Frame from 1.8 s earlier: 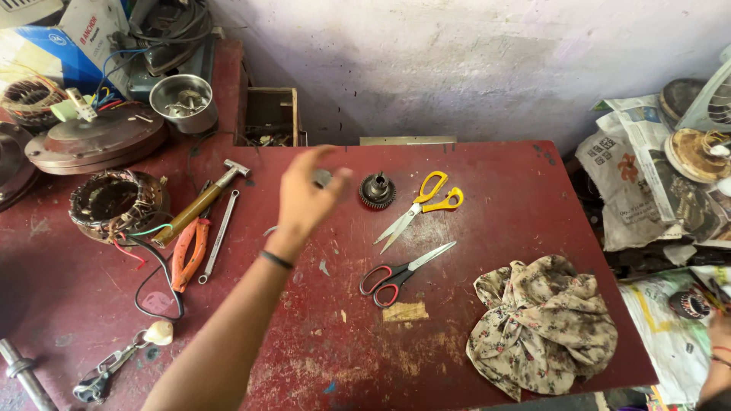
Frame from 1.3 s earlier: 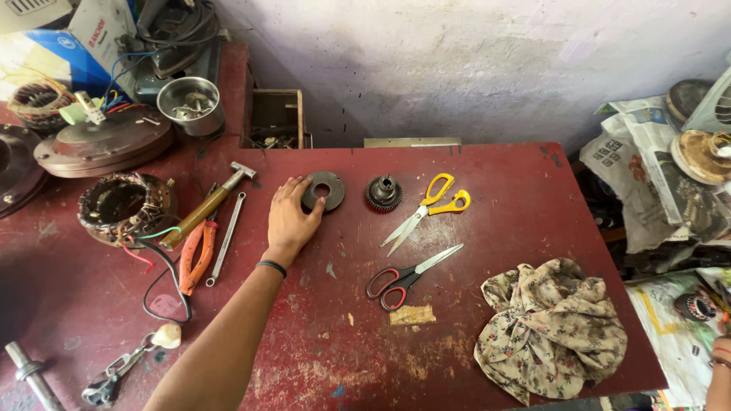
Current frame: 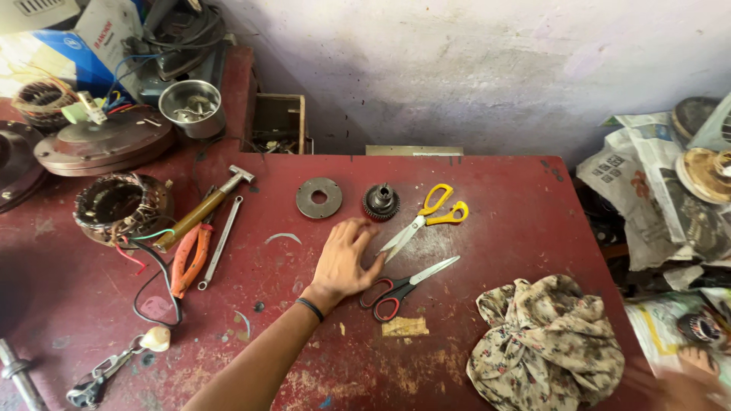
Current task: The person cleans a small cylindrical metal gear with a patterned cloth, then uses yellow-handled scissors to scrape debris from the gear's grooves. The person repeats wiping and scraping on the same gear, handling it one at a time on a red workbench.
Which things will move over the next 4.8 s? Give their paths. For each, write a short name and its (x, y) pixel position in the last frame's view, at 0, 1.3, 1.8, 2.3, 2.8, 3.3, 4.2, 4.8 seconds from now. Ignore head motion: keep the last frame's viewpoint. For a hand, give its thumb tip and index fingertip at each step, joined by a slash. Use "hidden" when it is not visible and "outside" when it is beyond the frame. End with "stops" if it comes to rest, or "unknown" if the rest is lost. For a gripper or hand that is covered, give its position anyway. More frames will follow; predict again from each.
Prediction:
floral patterned cloth: (546, 342) (465, 273) (481, 278) (460, 301) (457, 298) (460, 265) (434, 284) (434, 299)
left hand: (380, 255)/(375, 231) (382, 207)/(438, 209) (427, 228)/(473, 219) (444, 269)/(453, 242) (414, 267)/(446, 238) (384, 227)/(359, 180) (388, 219)/(366, 170) (383, 226)/(368, 175)
right hand: (537, 345)/(551, 319) (488, 197)/(474, 199) (485, 212)/(469, 220) (410, 257)/(412, 252) (409, 277)/(402, 281) (475, 204)/(488, 190) (419, 210)/(416, 200) (404, 210)/(394, 200)

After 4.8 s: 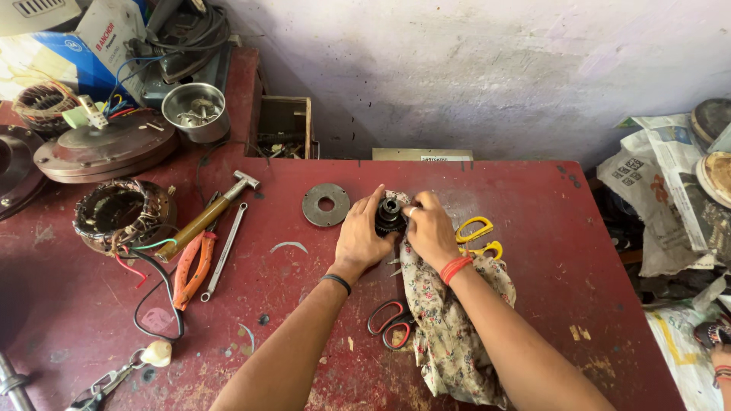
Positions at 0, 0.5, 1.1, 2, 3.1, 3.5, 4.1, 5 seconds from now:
small cylindrical metal gear: (389, 215) (387, 215) (392, 220) (391, 219) (392, 226) (392, 226) (392, 226) (383, 229)
floral patterned cloth: (448, 314) (447, 317) (451, 321) (453, 325) (457, 331) (454, 333) (494, 322) (492, 347)
left hand: (394, 236)/(380, 184) (398, 232)/(375, 191) (393, 239)/(382, 190) (399, 242)/(379, 189) (398, 248)/(384, 196) (397, 248)/(381, 191) (397, 250)/(382, 191) (397, 246)/(366, 191)
right hand: (416, 219)/(405, 209) (413, 228)/(403, 213) (419, 239)/(406, 220) (417, 245)/(408, 228) (420, 256)/(403, 241) (419, 253)/(404, 237) (616, 274)/(611, 265) (473, 270)/(481, 246)

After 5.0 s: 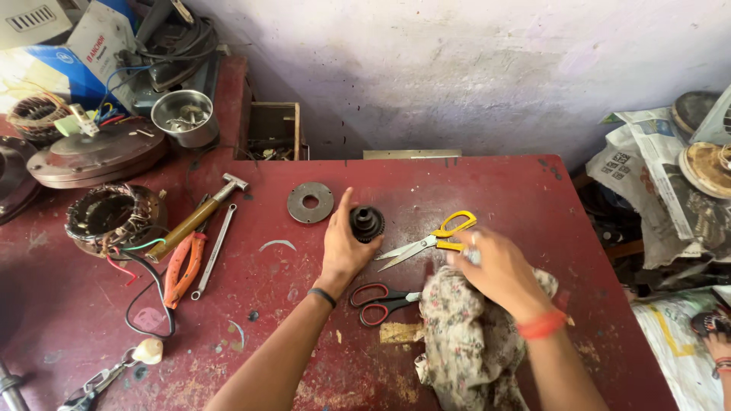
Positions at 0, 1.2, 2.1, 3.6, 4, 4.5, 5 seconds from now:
small cylindrical metal gear: (365, 223) (307, 244) (309, 246) (380, 225) stops
floral patterned cloth: (471, 331) (466, 326) (431, 167) (443, 214) (467, 218) (454, 210) (450, 209)
red and black scissors: (386, 301) (386, 305) (336, 337) stops
left hand: (380, 239)/(347, 187) (382, 322)/(396, 292) (322, 266)/(303, 227) (382, 248)/(376, 192) (381, 249)/(372, 192) stops
right hand: (451, 258)/(458, 236) (467, 329)/(462, 273) (429, 182)/(430, 164) (449, 226)/(451, 200) (438, 272)/(454, 241) (405, 226)/(404, 223) (417, 248)/(397, 246)

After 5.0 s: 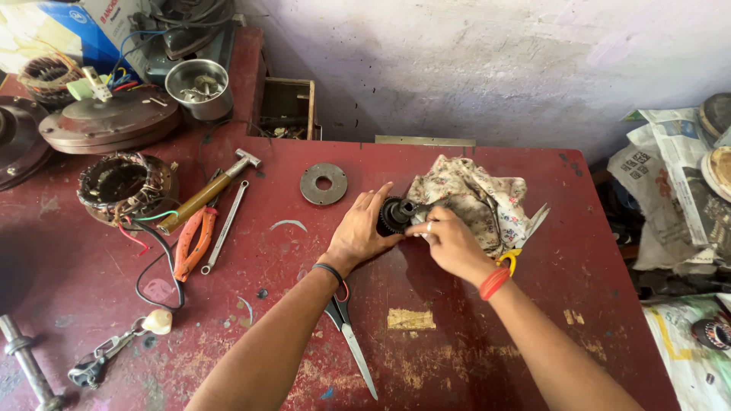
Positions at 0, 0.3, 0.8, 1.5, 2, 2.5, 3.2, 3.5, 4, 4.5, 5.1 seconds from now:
small cylindrical metal gear: (396, 215) (397, 213) (390, 208) (353, 216) (338, 220) (352, 215) (371, 220) stops
floral patterned cloth: (471, 200) (473, 199) (459, 206) (392, 260) (444, 151) (466, 195) (460, 253) (477, 275) (429, 251) (399, 238) (408, 216)
left hand: (398, 240)/(387, 181) (399, 237)/(386, 181) (393, 230)/(375, 176) (361, 234)/(329, 185) (352, 236)/(316, 193) (364, 240)/(335, 191) (438, 270)/(472, 219) (479, 293)/(459, 194) (398, 220)/(453, 228) (400, 221)/(449, 223) (409, 221)/(448, 219)
right hand: (432, 238)/(411, 235) (437, 214)/(440, 198) (426, 239)/(418, 235) (417, 274)/(410, 251) (446, 144)/(448, 158) (477, 213)/(485, 216) (439, 261)/(432, 269) (520, 244)/(501, 239) (418, 268)/(442, 250) (419, 260)/(426, 240) (417, 246)/(432, 222)

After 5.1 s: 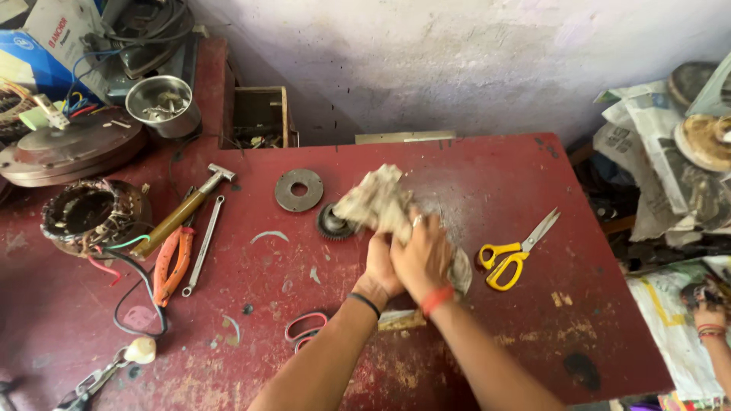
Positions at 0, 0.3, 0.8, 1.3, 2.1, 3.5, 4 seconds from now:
small cylindrical metal gear: (335, 221) (335, 221) (335, 221) (335, 221) (364, 206) (388, 217) (401, 233)
floral patterned cloth: (383, 208) (418, 172) (410, 178) (450, 124) (413, 235) stops
yellow-handled scissors: (520, 249) (520, 249) (520, 249) (520, 249) (524, 240) (475, 192) (517, 192)
left hand: (384, 212)/(423, 206) (373, 210)/(422, 206) (397, 213)/(432, 216) (362, 248)/(358, 230) (368, 225)/(352, 184) (360, 221)/(371, 193) (410, 249)/(411, 214)
right hand: (395, 236)/(407, 211) (426, 184)/(437, 176) (418, 186)/(434, 183) (467, 143)/(467, 118) (533, 223)/(551, 217) (512, 181)/(519, 170) (484, 208)/(485, 210)

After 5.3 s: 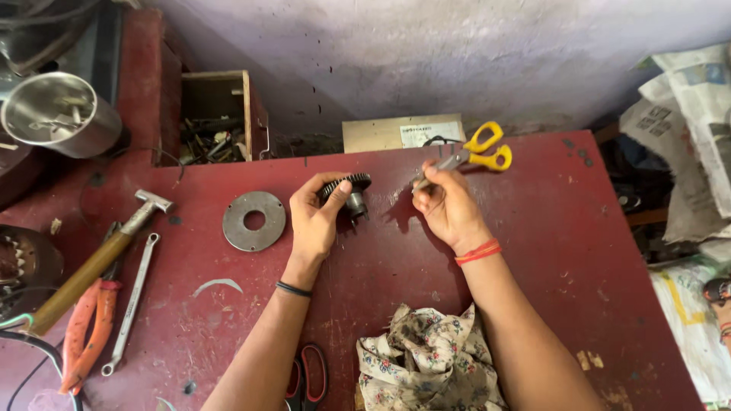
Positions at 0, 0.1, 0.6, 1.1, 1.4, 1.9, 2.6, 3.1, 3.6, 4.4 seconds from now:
small cylindrical metal gear: (351, 192) (350, 192) (353, 174) (358, 165) (364, 169) (371, 157) (361, 173) (360, 181) (362, 184) (365, 185)
yellow-handled scissors: (465, 155) (464, 152) (499, 144) (475, 182) (475, 179) (475, 184) (469, 185) (465, 188) stops
left hand: (348, 184)/(349, 179) (348, 183)/(350, 175) (336, 160)/(345, 154) (337, 151)/(348, 136) (347, 153)/(354, 135) (360, 150)/(362, 128) (354, 159)/(362, 155) (348, 151)/(358, 163) (347, 153)/(363, 158) (352, 155)/(367, 160)
right hand: (432, 172)/(428, 168) (432, 170)/(428, 163) (422, 164)/(433, 154) (414, 166)/(397, 158) (408, 168)/(397, 163) (409, 169)/(399, 167) (396, 178)/(394, 171) (391, 180)/(391, 182) (394, 181)/(395, 182) (394, 182)/(398, 187)

